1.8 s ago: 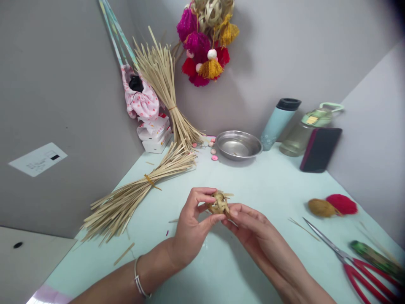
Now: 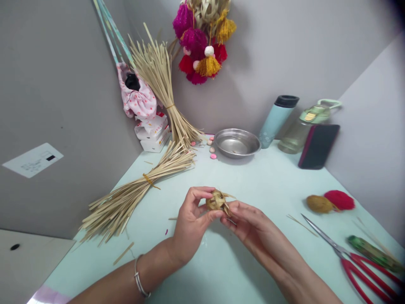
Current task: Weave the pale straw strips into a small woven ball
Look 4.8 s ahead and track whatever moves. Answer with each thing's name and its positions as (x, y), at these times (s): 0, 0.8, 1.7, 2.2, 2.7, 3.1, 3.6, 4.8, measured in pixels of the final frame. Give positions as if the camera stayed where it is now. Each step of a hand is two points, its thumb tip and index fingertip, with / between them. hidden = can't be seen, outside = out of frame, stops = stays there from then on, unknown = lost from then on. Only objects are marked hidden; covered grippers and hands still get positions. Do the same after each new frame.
small woven straw ball: (216, 201) (219, 203) (222, 207) (223, 207) (223, 207) (222, 206) (218, 202) (234, 228)
left hand: (222, 211)/(211, 198) (221, 215)/(213, 202) (224, 217)/(224, 203) (225, 219)/(227, 204) (225, 220)/(226, 207) (224, 219)/(224, 206) (221, 213)/(219, 198) (235, 225)/(231, 216)
right hand: (231, 205)/(231, 214) (230, 206)/(233, 218) (232, 210)/(236, 220) (230, 210)/(239, 220) (233, 210)/(238, 218) (231, 204)/(234, 216) (229, 209)/(231, 214) (239, 200)/(243, 211)

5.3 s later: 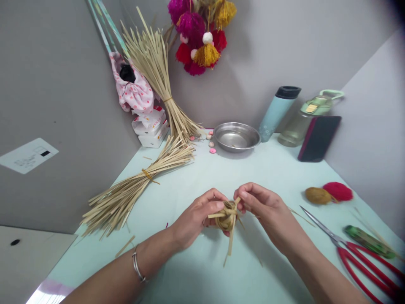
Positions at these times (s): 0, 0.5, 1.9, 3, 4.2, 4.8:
small woven straw ball: (227, 216) (225, 215) (215, 211) (220, 200) (222, 200) (225, 209)
left hand: (227, 205)/(230, 207) (226, 204)/(232, 204) (213, 187)/(217, 199) (220, 208)/(226, 201) (217, 207)/(223, 201) (219, 215)/(224, 208)
right hand: (238, 191)/(239, 200) (236, 200)/(240, 201) (227, 210)/(226, 212) (229, 203)/(230, 208) (236, 205)/(230, 202) (236, 211)/(236, 221)

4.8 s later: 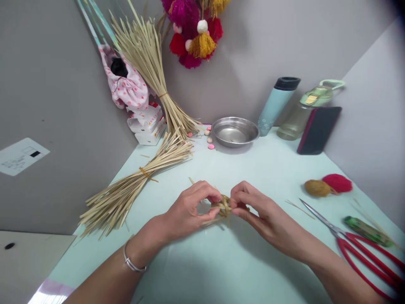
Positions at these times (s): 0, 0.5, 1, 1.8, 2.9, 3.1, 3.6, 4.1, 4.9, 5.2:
small woven straw ball: (223, 205) (223, 206) (220, 193) (217, 189) (224, 190) (221, 195) (219, 197) (219, 204) (220, 202) (223, 206)
left hand: (218, 211)/(222, 204) (218, 209)/(217, 186) (214, 197)/(208, 177) (214, 187)/(214, 177) (208, 184)/(225, 188) (213, 190)/(222, 185) (225, 214)/(222, 184) (231, 220)/(227, 189) (225, 209)/(228, 188) (226, 213)/(231, 193)
right hand: (235, 207)/(235, 216) (229, 205)/(233, 208) (232, 194)/(232, 200) (225, 197)/(230, 204) (225, 201)/(222, 181) (224, 202)/(220, 180) (226, 202)/(222, 190) (230, 199)/(230, 199) (231, 202)/(233, 208) (237, 198)/(238, 207)

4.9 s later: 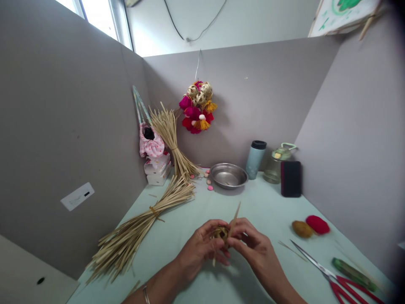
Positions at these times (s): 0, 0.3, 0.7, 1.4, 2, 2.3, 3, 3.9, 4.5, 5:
left hand: (224, 242)/(226, 225) (226, 245)/(228, 229) (227, 246)/(228, 225) (219, 233)/(221, 220) (221, 228)/(221, 231) (215, 223)/(219, 230) (216, 224)/(227, 234) (215, 224)/(224, 228) (219, 228)/(225, 229) (219, 229)/(228, 232)
right hand: (228, 235)/(230, 241) (232, 231)/(234, 240) (234, 229)/(236, 239) (236, 229)/(235, 239) (242, 223)/(240, 229) (234, 237)/(231, 231) (226, 236)/(226, 237) (226, 238)/(226, 229) (225, 238)/(224, 225) (228, 231)/(225, 229)

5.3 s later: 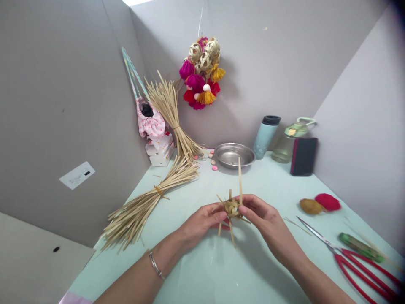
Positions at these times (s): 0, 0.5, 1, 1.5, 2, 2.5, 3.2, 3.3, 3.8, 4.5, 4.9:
small woven straw ball: (232, 209) (231, 208) (230, 208) (230, 210) (229, 210) (227, 211) (228, 214) (227, 214) (224, 209) stops
left hand: (229, 213)/(238, 209) (225, 210)/(233, 208) (228, 210)/(234, 207) (225, 206)/(231, 211) (224, 207)/(232, 213) (226, 211)/(231, 212) (235, 225)/(233, 207) (235, 223)/(232, 207) (231, 220)/(226, 200) (226, 216)/(219, 197) (226, 218)/(223, 200)
right hand: (238, 205)/(235, 203) (233, 214)/(232, 200) (232, 212)/(230, 203) (236, 204)/(229, 203) (236, 204)/(229, 204) (230, 216)/(229, 206) (233, 210)/(235, 211) (232, 212)/(235, 213) (237, 215)/(235, 214) (245, 209)/(242, 223) (236, 217)/(242, 234)

